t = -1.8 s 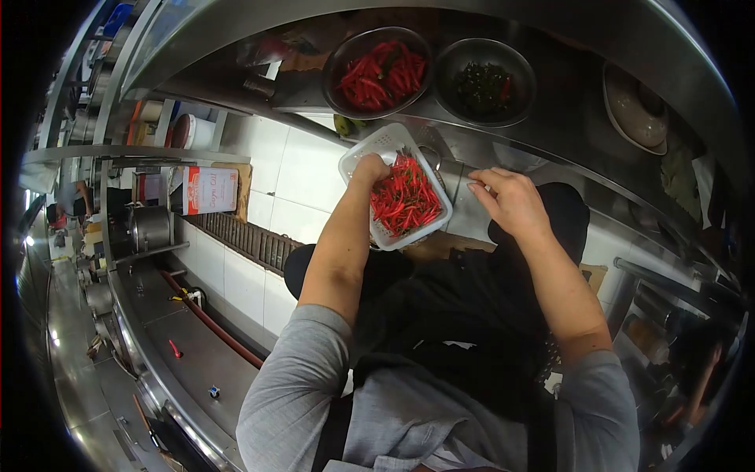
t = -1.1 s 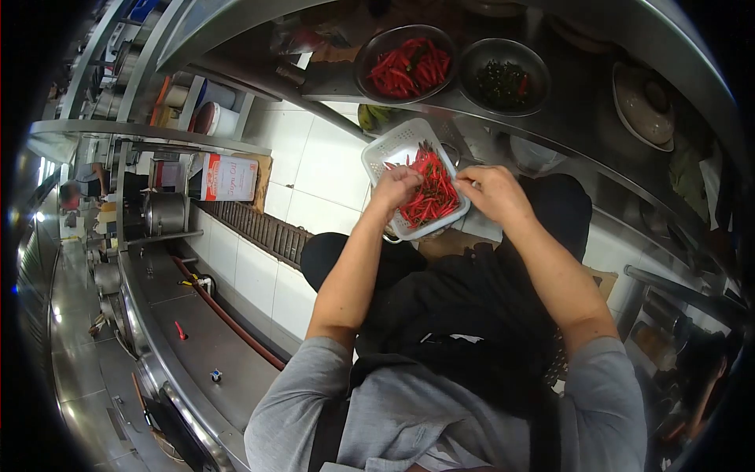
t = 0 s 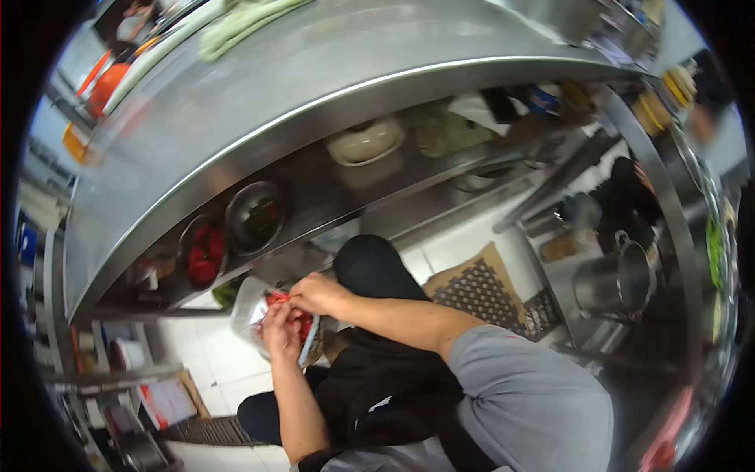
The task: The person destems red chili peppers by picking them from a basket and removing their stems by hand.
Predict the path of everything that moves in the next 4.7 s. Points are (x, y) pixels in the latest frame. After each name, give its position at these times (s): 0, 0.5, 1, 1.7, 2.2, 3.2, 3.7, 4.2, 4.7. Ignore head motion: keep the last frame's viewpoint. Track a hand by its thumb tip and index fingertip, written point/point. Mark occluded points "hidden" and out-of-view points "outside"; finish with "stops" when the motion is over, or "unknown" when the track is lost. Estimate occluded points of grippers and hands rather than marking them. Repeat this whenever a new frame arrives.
handful of red chili peppers: (281, 302) (308, 292) (305, 302) (311, 313) (270, 317) (316, 326) (313, 326) (314, 326) hidden
left hand: (286, 300)/(284, 299) (304, 288)/(306, 289) (295, 298)/(297, 292) (314, 293)/(313, 298) (261, 295)/(266, 298) (321, 306)/(323, 311) (319, 309)/(319, 314) (319, 310)/(320, 313) (301, 312)/(303, 319)
right hand: (294, 298)/(296, 297) (323, 290)/(321, 285) (324, 296)/(325, 294) (330, 308)/(331, 307) (322, 300)/(322, 296) (327, 309)/(330, 307) (325, 315)/(329, 311) (326, 311)/(329, 308) (295, 256)/(296, 249)

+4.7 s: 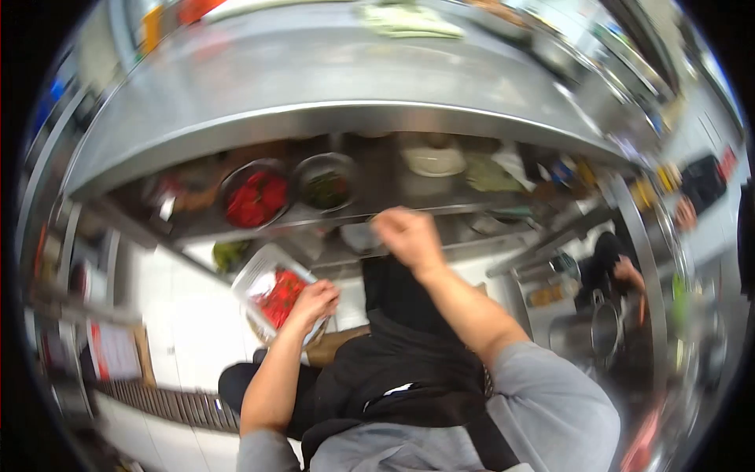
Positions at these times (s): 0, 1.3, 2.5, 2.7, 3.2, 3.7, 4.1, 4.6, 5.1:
handful of red chili peppers: hidden hidden (301, 286) (302, 283) (260, 287) hidden hidden hidden (289, 306)
left hand: (338, 286)/(336, 293) (272, 274)/(266, 275) (296, 279)/(293, 281) (295, 275)/(293, 277) (253, 270)/(257, 270) (269, 265)/(269, 272) (278, 272)/(270, 274) (275, 278)/(275, 281) (288, 292)/(287, 296)
right hand: (380, 222)/(380, 217) (383, 282)/(384, 277) (306, 288)/(309, 285) (308, 283)/(306, 282) (324, 197)/(323, 184) (395, 251)/(390, 245) (398, 242)/(394, 237) (389, 247)/(386, 243) (296, 304)/(301, 296)

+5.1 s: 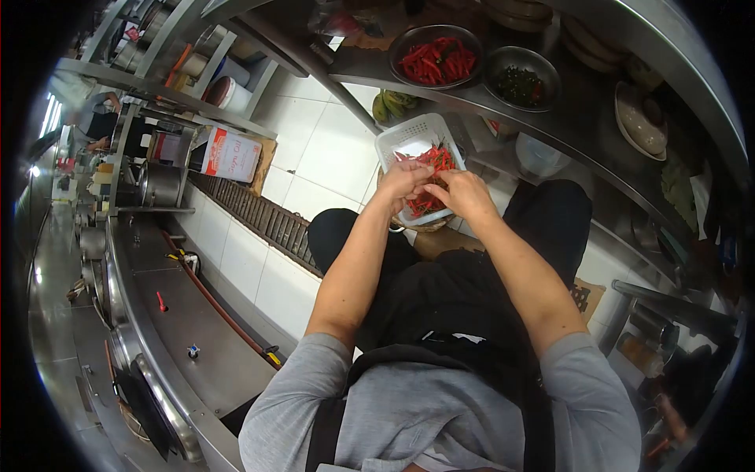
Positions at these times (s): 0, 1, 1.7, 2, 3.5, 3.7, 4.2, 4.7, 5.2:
handful of red chili peppers: (425, 181) (427, 181) (439, 178) (443, 180) (433, 192) (450, 199) (441, 194) (376, 186) (383, 177)
left hand: (432, 166)/(429, 170) (426, 165)/(436, 167) (437, 165)/(443, 164) (445, 167)/(451, 165) (432, 179)/(435, 182) (448, 190)/(449, 193) (439, 181)/(439, 182) (372, 163)/(377, 166) (370, 149)/(389, 155)
right hand: (434, 182)/(443, 177) (446, 177)/(442, 178) (451, 180)/(447, 184) (456, 178)/(452, 181) (455, 190)/(451, 193) (457, 184)/(453, 186) (447, 193)/(447, 195) (486, 165)/(486, 166) (570, 77)/(568, 69)

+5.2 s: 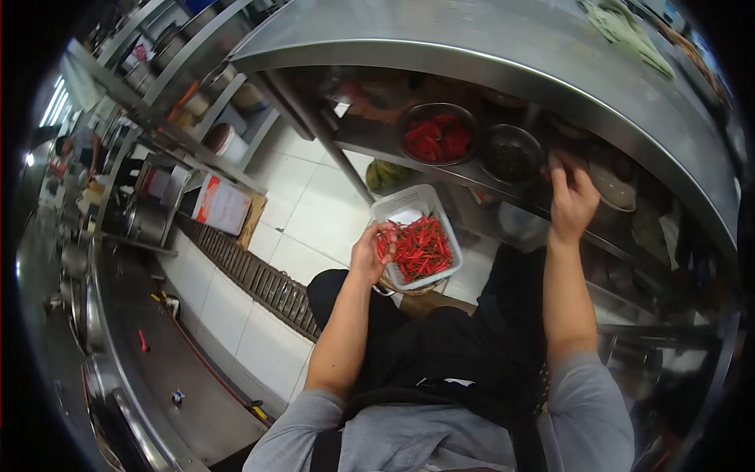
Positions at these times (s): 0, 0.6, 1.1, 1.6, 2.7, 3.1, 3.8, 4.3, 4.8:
handful of red chili peppers: (383, 244) (400, 255) (419, 252) (413, 253) hidden hidden hidden hidden hidden
left hand: (373, 218)/(389, 224) (412, 235)/(420, 231) (428, 238)/(430, 234) (423, 238)/(423, 235) (383, 133)/(382, 130) (388, 213)/(384, 210) (400, 221)/(397, 218) stops
right hand: (554, 158)/(553, 151) (536, 241)/(541, 240) (559, 256)/(562, 258) (555, 251)/(558, 255) (555, 250)/(558, 249) (543, 245)/(548, 249) (540, 235)/(545, 237) stops

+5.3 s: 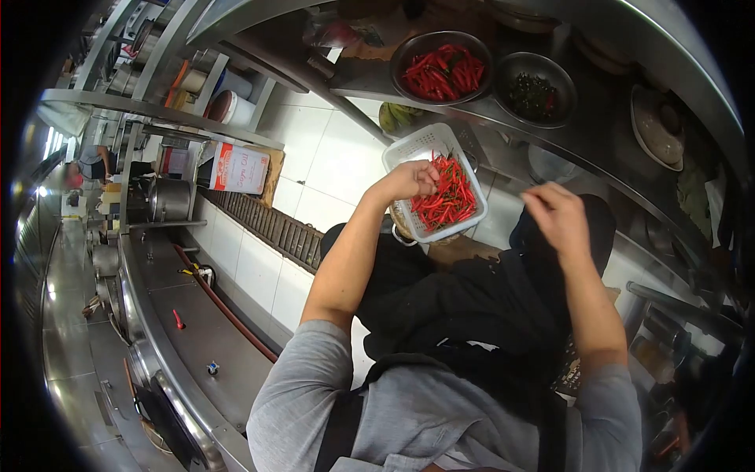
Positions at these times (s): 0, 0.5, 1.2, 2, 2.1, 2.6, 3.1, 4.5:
handful of red chili peppers: (429, 177) (452, 210) (479, 201) (477, 207) (477, 211) (472, 223) (469, 212) (479, 207)
left hand: (431, 187)/(436, 179) (450, 201)/(452, 195) (482, 205)/(481, 202) (472, 203)/(477, 198) (477, 210)/(480, 204) (477, 209)/(476, 214) (473, 191)/(467, 201) (481, 197)/(476, 202)
right hand: (528, 195)/(531, 190) (482, 219)/(481, 211) (494, 210)/(490, 207) (491, 217)/(487, 220) (488, 218)/(485, 222) (489, 231)/(493, 235) (489, 213)/(482, 214) (494, 207)/(486, 206)

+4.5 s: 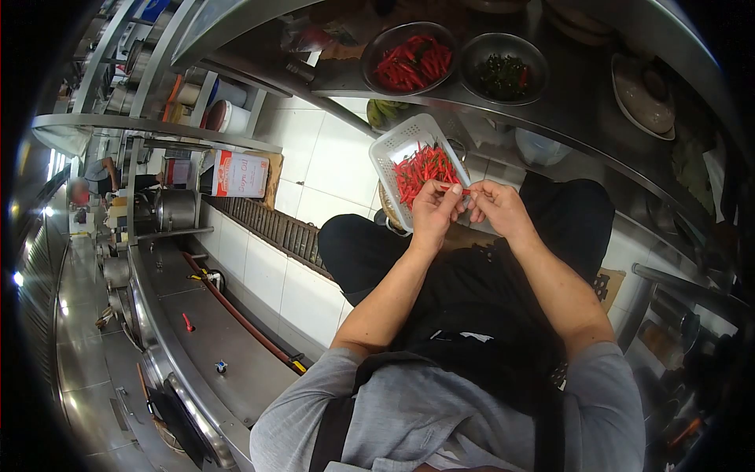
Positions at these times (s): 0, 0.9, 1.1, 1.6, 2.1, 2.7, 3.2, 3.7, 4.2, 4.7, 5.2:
handful of red chili peppers: (458, 192) (433, 198) (396, 174) (401, 178) (407, 182) (413, 187) (406, 182) (407, 188) (387, 210) (395, 159) hidden
left hand: (457, 182)/(454, 187) (438, 180)/(442, 188) (397, 150)/(402, 156) (405, 164)/(402, 161) (411, 189)/(407, 180) (418, 184)/(417, 180) (410, 167)/(407, 177) (413, 173)/(410, 180) (381, 188)/(387, 193) (401, 152)/(396, 154) (405, 153)/(400, 148)
right hand: (474, 191)/(466, 191) (460, 216)/(460, 213) (480, 179)/(478, 176) (516, 115)/(514, 104) (414, 174)/(415, 169) (430, 187)/(433, 196) (430, 194)/(428, 190) (432, 183)/(434, 179) (504, 53)/(505, 45) (489, 127)/(492, 115) (460, 155)/(467, 155)

